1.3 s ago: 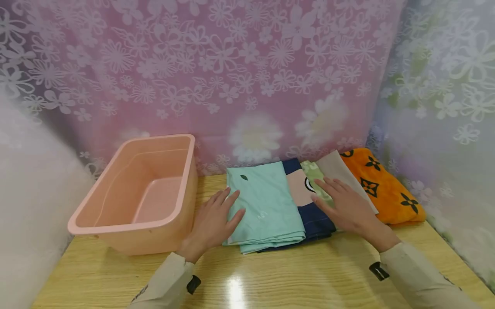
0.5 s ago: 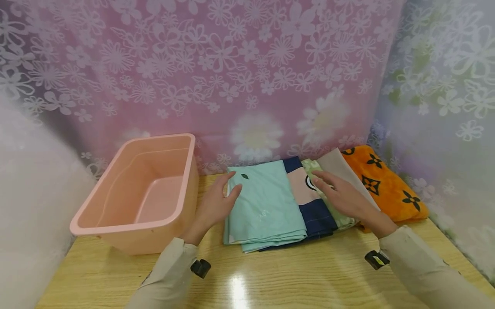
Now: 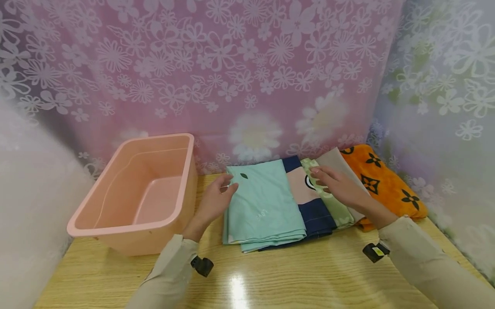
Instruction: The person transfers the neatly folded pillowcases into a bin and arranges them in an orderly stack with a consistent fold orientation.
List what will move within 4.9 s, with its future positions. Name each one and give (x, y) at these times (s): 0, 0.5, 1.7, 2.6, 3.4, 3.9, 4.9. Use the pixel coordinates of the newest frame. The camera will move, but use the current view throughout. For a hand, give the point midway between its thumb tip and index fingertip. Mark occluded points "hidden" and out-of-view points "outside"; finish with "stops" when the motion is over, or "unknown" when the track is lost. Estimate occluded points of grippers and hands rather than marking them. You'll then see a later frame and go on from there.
left hand: (242, 179) (239, 182) (234, 195) (230, 197) (234, 202) (238, 200) (239, 199)
right hand: (317, 170) (314, 169) (307, 179) (302, 185) (297, 187) (293, 189) (291, 190)

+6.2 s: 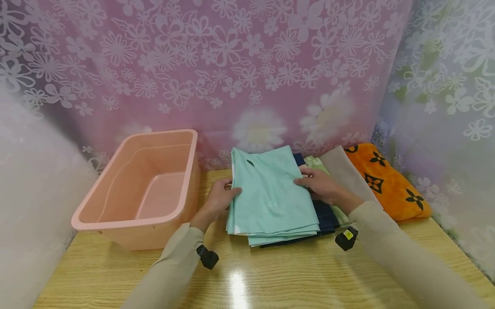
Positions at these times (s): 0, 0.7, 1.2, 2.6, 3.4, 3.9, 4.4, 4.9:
mint green folded pillowcase: (269, 193) (276, 182) (267, 170) (203, 151) (171, 157) (150, 167) (140, 173) (139, 177)
left hand: (245, 183) (248, 170) (237, 155) (177, 134) (152, 143) (134, 154) (126, 161) (125, 165)
right hand: (299, 175) (306, 156) (302, 143) (241, 126) (211, 137) (191, 144) (181, 148) (181, 151)

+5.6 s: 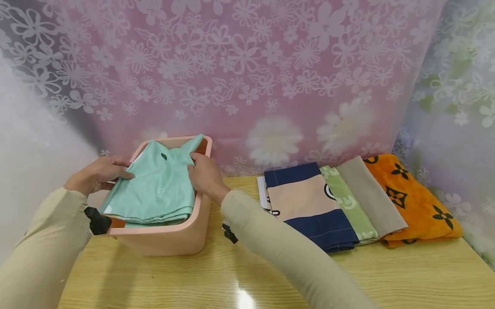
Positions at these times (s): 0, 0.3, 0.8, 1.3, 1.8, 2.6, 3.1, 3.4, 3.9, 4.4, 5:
mint green folded pillowcase: (157, 185) (157, 185) (168, 202) stops
left hand: (141, 170) (142, 170) (152, 169) (168, 160) (201, 154) (251, 183) (273, 203) (274, 209) (268, 212) (266, 209) (265, 205)
right hand: (195, 157) (196, 157) (190, 167) (208, 156) (242, 150) (305, 166) (319, 179) (326, 186) (338, 191) stops

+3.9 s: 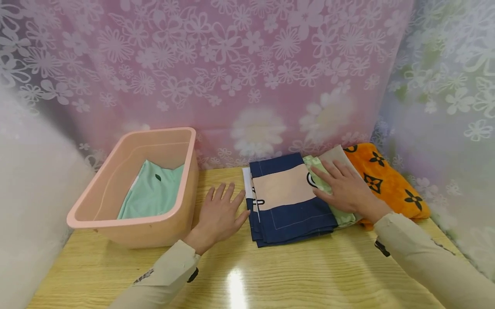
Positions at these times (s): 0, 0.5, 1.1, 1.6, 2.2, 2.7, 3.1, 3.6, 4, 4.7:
left hand: (252, 201) (250, 199) (250, 195) (250, 194) (257, 195) (264, 196) (264, 197) (264, 197) (264, 194) (263, 186)

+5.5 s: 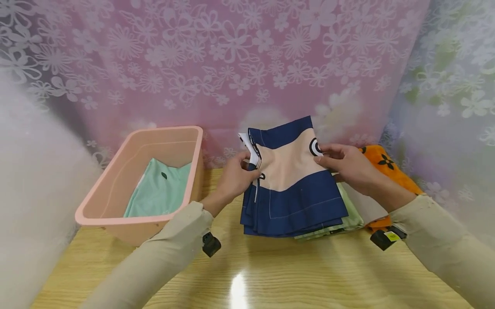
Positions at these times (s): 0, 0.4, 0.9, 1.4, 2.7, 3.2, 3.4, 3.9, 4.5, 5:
navy and peach folded pillowcase: (289, 177) (275, 165) (260, 157) (239, 155) (201, 160) (184, 162) (177, 164) (167, 167) (157, 169) (153, 171)
left hand: (264, 166) (253, 152) (236, 145) (215, 145) (182, 146) (168, 147) (161, 149) (150, 156) (141, 163) (132, 168)
right hand: (320, 154) (311, 139) (296, 131) (277, 130) (238, 137) (224, 139) (218, 142) (206, 148) (194, 153) (189, 157)

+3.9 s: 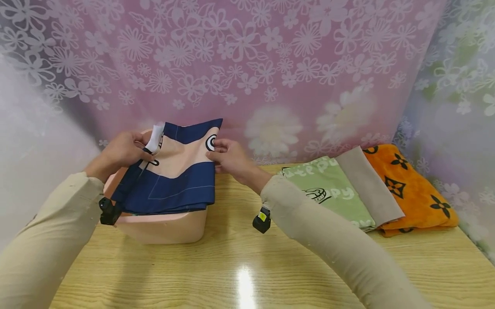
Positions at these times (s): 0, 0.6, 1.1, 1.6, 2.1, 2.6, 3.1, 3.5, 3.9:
navy and peach folded pillowcase: (175, 168) (166, 170) (162, 172) (164, 173) (164, 178) (169, 191) stops
left hand: (159, 156) (150, 163) (142, 168) (141, 167) (143, 168) (156, 165) (172, 149) (200, 147) (231, 169)
right hand: (214, 147) (202, 153) (197, 157) (195, 158) (192, 160) (189, 163) (211, 157) (236, 160) (271, 169)

